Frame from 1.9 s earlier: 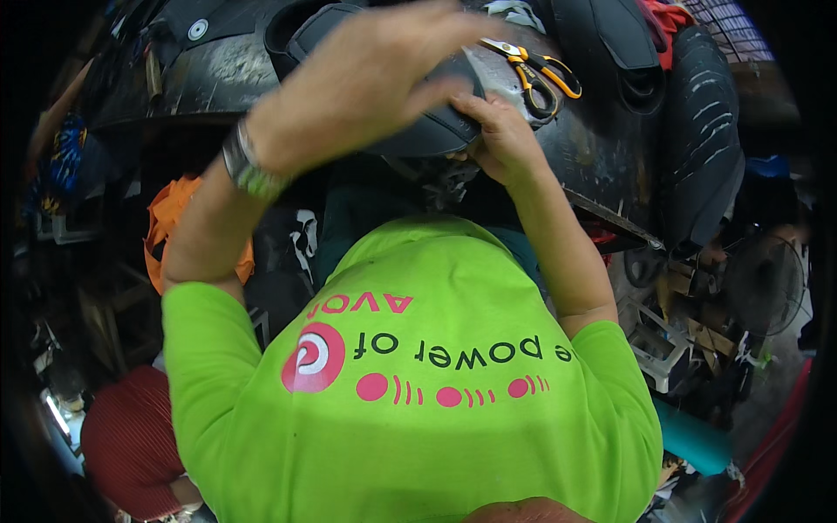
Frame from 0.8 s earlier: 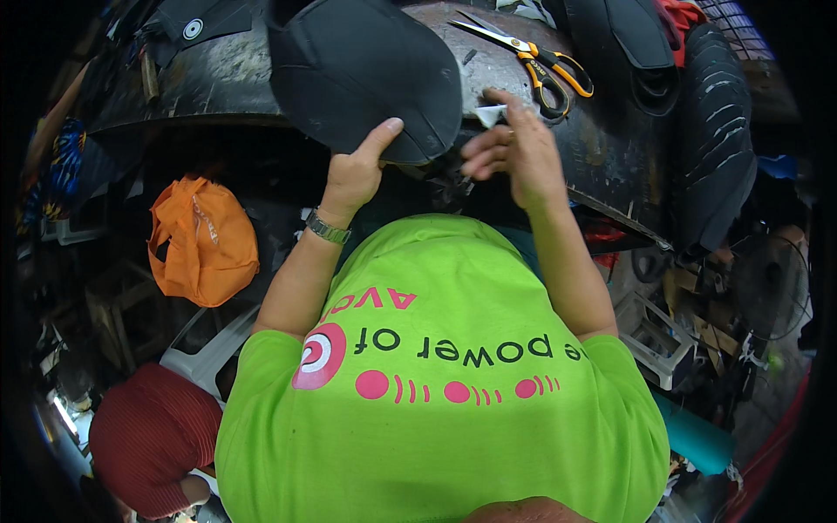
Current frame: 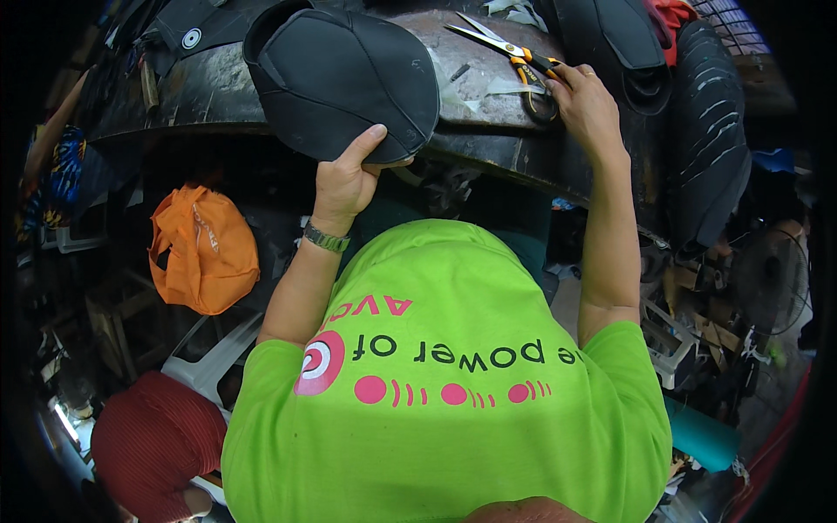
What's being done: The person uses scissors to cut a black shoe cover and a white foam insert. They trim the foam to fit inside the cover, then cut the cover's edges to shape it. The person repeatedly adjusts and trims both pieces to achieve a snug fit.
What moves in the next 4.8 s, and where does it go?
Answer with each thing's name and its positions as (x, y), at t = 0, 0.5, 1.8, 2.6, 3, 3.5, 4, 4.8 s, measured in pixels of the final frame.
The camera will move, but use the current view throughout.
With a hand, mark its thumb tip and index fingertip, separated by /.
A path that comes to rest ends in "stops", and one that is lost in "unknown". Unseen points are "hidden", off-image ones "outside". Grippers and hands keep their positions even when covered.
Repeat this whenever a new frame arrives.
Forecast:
black shoe upper with white lining: (343, 82) (332, 56) (327, 74) (334, 98) (324, 101) (314, 112) (314, 115) (312, 119)
orange and black scissors: (526, 59) (545, 74) (452, 131) (437, 167) (429, 160) (420, 169) stops
left hand: (375, 130)/(379, 110) (366, 101)/(376, 85) (383, 135)/(377, 111) (362, 153)/(381, 147) (341, 155)/(366, 152) (334, 167)/(358, 163) (332, 170)/(354, 163) (331, 177)/(356, 168)
right hand: (553, 86)/(559, 73) (563, 114)/(567, 107) (459, 160)/(447, 166) (462, 176)/(438, 204) (467, 188)/(426, 206) (448, 177)/(422, 214) (447, 178)/(423, 215) (448, 189)/(425, 221)

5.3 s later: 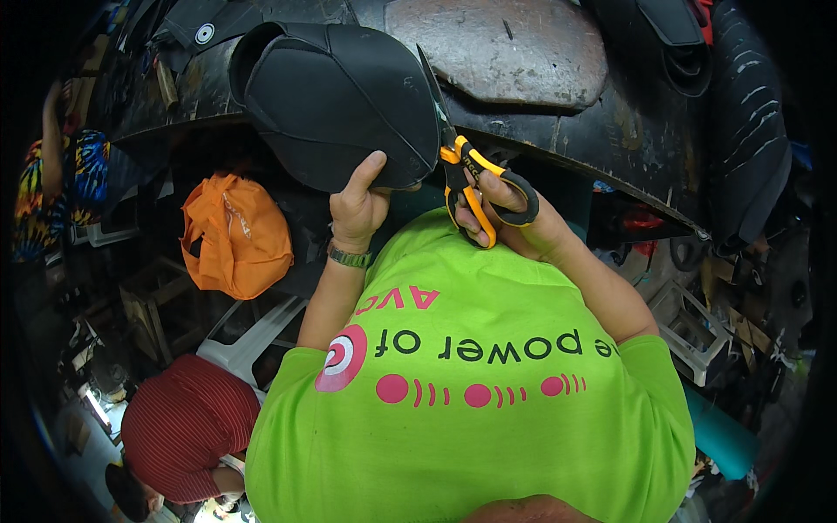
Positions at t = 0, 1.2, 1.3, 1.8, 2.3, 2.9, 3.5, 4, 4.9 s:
black shoe upper with white lining: (336, 105) (339, 103) (339, 103) (339, 107) (342, 108) (312, 109) (319, 112) (325, 112) (324, 124)
orange and black scissors: (456, 150) (462, 147) (462, 147) (461, 150) (463, 144) (444, 150) (428, 141) (434, 139) (427, 145)
left hand: (363, 159)/(389, 154) (369, 156)/(390, 151) (367, 155)/(390, 150) (375, 166)/(386, 157) (384, 170)/(387, 158) (340, 171)/(359, 156) (354, 175)/(369, 160) (352, 168)/(369, 157) (357, 192)/(367, 172)
right hand: (481, 170)/(462, 202) (486, 169)/(474, 197) (488, 168)/(476, 196) (466, 176)/(465, 195) (465, 171)/(474, 189) (465, 165)/(457, 201) (427, 170)/(436, 188) (440, 166)/(450, 188) (436, 169)/(447, 193)

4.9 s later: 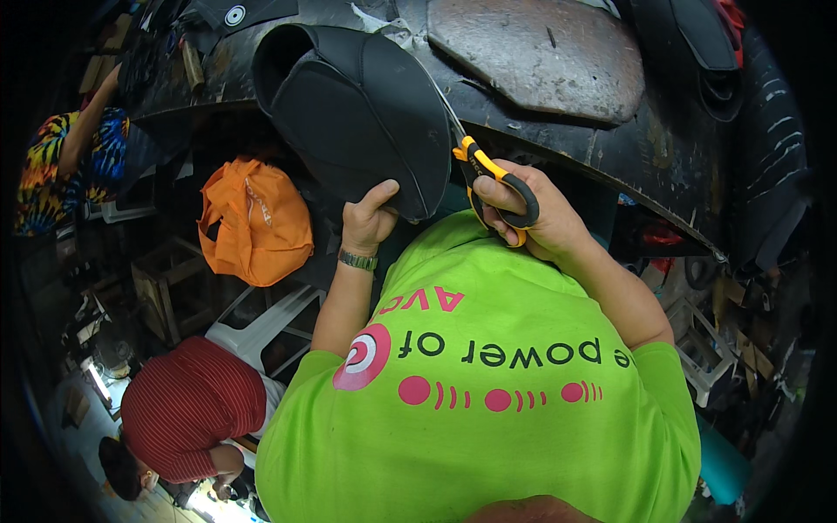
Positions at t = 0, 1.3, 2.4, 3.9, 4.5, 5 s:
black shoe upper with white lining: (357, 116) (352, 129) (564, 6) (518, 64) (517, 100) (517, 107)
orange and black scissors: (466, 148) (495, 90) (624, 96) (648, 145) (648, 132) (654, 141)
left hand: (386, 188)/(398, 168) (379, 210)/(385, 168) (425, 40)/outside (551, 64)/(558, 24) (551, 98)/(548, 72) (555, 93)/(554, 80)
right hand: (475, 173)/(481, 197) (519, 130)/(532, 119) (633, 104)/(646, 104) (672, 179)/(672, 162) (647, 167)/(670, 140) (654, 178)/(675, 151)

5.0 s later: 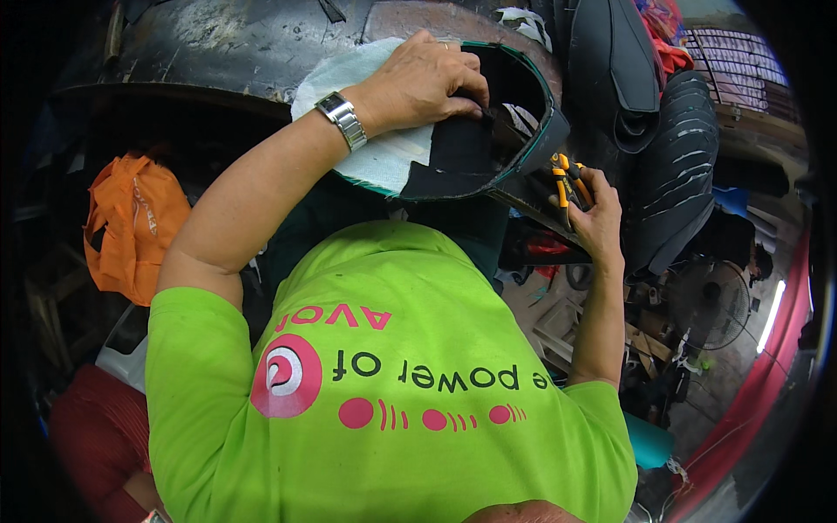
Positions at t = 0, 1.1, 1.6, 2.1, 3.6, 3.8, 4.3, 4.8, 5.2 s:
black shoe upper with white lining: (432, 123) (437, 113) (438, 115) (438, 118) (438, 122) (438, 124) (435, 122) (428, 119) (446, 113)
orange and black scissors: (558, 165) (557, 163) (562, 163) (552, 169) (536, 165) (536, 163) (537, 177) (556, 178) (574, 131)
left hand: (474, 114)/(475, 101) (485, 103)/(485, 95) (484, 97)/(485, 88) (482, 99)/(478, 91) (479, 73)/(473, 71) (477, 65)/(470, 64) (469, 54)/(463, 59) (444, 118)/(454, 70) (435, 121)/(473, 104)
right hand: (554, 198)/(578, 175) (575, 193)/(589, 179) (572, 194)/(592, 175) (562, 186)/(581, 170) (549, 193)/(559, 169) (556, 194)/(564, 173) (537, 217)/(564, 211) (544, 205)/(554, 209) (554, 161)/(552, 157)

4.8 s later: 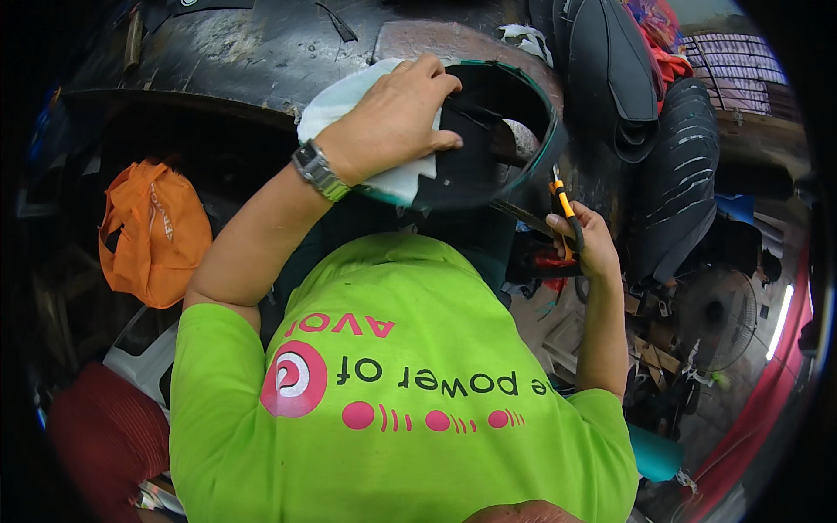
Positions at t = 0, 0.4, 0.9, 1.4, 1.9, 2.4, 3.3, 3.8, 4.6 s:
black shoe upper with white lining: (434, 133) (451, 128) (438, 132) (439, 140) (438, 141) (437, 141) (436, 144) (438, 137) (460, 90)
orange and black scissors: (558, 190) (574, 142) (544, 145) (582, 135) (571, 132) (570, 127) (574, 115) (562, 164) (563, 192)
left hand: (449, 133)/(458, 87) (441, 136)/(476, 119) (464, 122)/(470, 103) (464, 116)/(472, 106) (463, 117)/(470, 106) (462, 120)/(468, 110) (464, 67)/(470, 72) (469, 81)/(475, 58) (454, 120)/(462, 106)
right hand: (547, 216)/(557, 220) (555, 171)/(553, 168) (530, 179)/(541, 176) (626, 164)/(620, 131) (612, 153)/(605, 124) (612, 145)/(605, 118) (591, 145)/(598, 132) (535, 193)/(532, 182) (556, 226)/(543, 219)

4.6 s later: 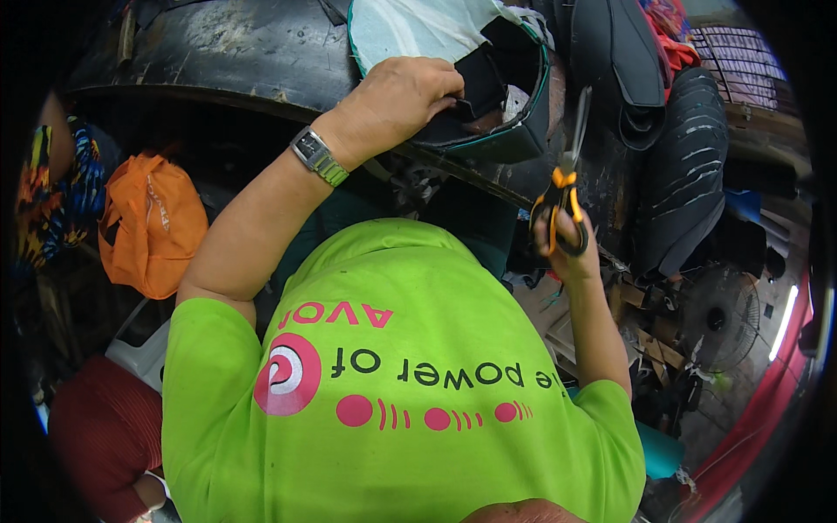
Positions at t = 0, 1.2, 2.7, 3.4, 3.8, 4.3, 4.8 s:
black shoe upper with white lining: (455, 72) (459, 108) (464, 125) (465, 127) (461, 128) (461, 122) (463, 119)
orange and black scissors: (565, 179) (498, 207) (497, 223) stops
left hand: (449, 103)/(457, 89) (429, 140)/(438, 131) (419, 146)/(419, 138) (425, 147)/(426, 137) (420, 149)/(423, 142) (417, 123)/(416, 116) (422, 130)/(423, 119)
right hand: (557, 214)/(545, 207) (549, 230)/(486, 239) (538, 243)/(499, 267) (540, 246)/(501, 271) (534, 236)/(493, 259) (541, 257)/(501, 263) (542, 247)/(503, 268)

